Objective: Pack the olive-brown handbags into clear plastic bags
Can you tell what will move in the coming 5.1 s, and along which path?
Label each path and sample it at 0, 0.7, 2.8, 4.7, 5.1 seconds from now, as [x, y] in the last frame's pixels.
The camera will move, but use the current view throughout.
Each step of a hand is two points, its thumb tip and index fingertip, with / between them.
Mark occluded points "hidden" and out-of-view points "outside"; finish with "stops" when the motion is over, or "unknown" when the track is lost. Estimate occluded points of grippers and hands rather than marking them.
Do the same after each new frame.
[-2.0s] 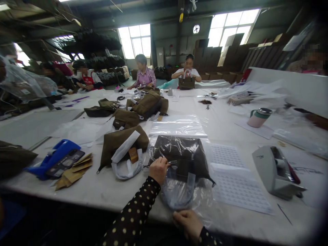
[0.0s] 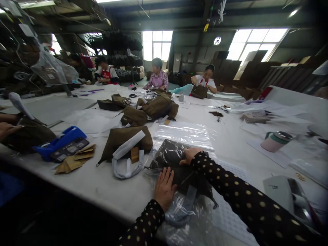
left hand: [173, 185]/[173, 171] [167, 236]/[172, 237] [175, 195]/[172, 178] [128, 185]/[131, 180] [124, 178]/[129, 171]
right hand: [187, 159]/[189, 154] [222, 214]/[214, 210] unknown

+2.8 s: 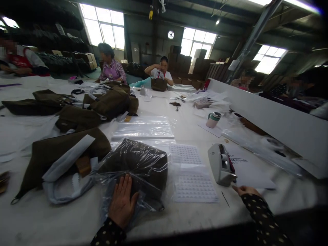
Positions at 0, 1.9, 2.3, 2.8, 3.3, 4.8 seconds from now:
olive-brown handbag with white-wrapped handles: [67, 157] [67, 157] [70, 160] [64, 156] [98, 211] [117, 175]
left hand: [137, 194]/[131, 179] [72, 210]/[76, 202] [68, 202]/[76, 191] [59, 178]/[62, 173] [79, 144]/[84, 133] [118, 125]/[121, 120]

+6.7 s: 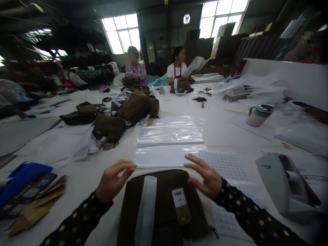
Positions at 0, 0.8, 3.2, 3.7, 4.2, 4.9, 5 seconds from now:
olive-brown handbag with white-wrapped handles: [161, 208] [161, 208] outside outside outside [162, 179] [160, 187]
clear plastic bag: [167, 154] [168, 146] outside outside [162, 235] [165, 188] [163, 200]
left hand: [137, 170]/[141, 167] [150, 146]/[149, 149] outside/[11, 239] outside outside/[33, 189] [107, 211]/[113, 216] [119, 221]/[121, 231]
right hand: [188, 179]/[183, 165] [184, 142]/[185, 144] unknown

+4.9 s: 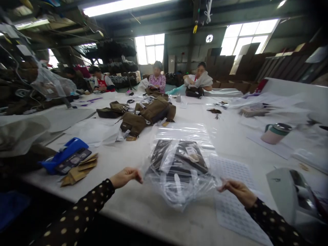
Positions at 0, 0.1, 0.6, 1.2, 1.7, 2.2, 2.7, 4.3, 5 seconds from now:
olive-brown handbag with white-wrapped handles: [178, 162] [175, 169] [184, 166] [184, 166] [184, 166] [184, 166] [184, 166] [172, 179] [174, 168]
clear plastic bag: [179, 171] [176, 181] [192, 190] [196, 172] [196, 172] [196, 172] [196, 172] [169, 190] [169, 180]
white sheet of sticker labels: [238, 195] [238, 195] [244, 188] [250, 191] [258, 195] [254, 195] [251, 194] hidden [240, 197]
left hand: [140, 172]/[140, 180] [144, 185]/[143, 194] [202, 179]/[208, 183] [261, 202]/[260, 198] [283, 208]/[292, 206] [282, 207]/[290, 206] [281, 210]/[291, 209] [173, 180]/[168, 164] unknown
right hand: [226, 185]/[223, 191] [220, 196]/[218, 204] [263, 212]/[260, 210] [281, 218]/[279, 214] [287, 220]/[287, 215] [294, 225]/[293, 224] [294, 227]/[293, 224] [162, 146]/[165, 149] [138, 206]/[117, 196]

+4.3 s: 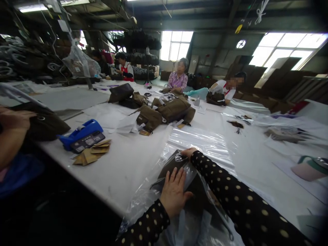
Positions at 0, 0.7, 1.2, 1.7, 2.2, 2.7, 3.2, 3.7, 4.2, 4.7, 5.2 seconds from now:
olive-brown handbag with white-wrapped handles: [187, 191] [192, 179] [195, 196] [192, 185] [190, 163] [191, 166] [193, 176] [189, 179] [188, 174] stops
clear plastic bag: [182, 202] [183, 191] [185, 187] [202, 180] [206, 154] [196, 186] [194, 199] [193, 200] [192, 190] [190, 189] [189, 191]
right hand: [180, 151]/[182, 154] [146, 210]/[127, 193] [172, 132]/[182, 131] [265, 174]/[263, 180] [290, 125]/[292, 126] [273, 244]/[265, 237] outside outside outside outside outside

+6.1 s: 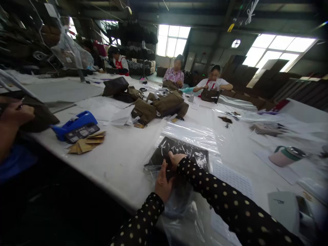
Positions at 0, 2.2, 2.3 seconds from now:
olive-brown handbag with white-wrapped handles: [179, 164] [175, 175] [176, 173]
clear plastic bag: [179, 179] [173, 181] [174, 179]
left hand: [172, 176]/[164, 162] [165, 200]/[166, 184] [156, 198]/[155, 185]

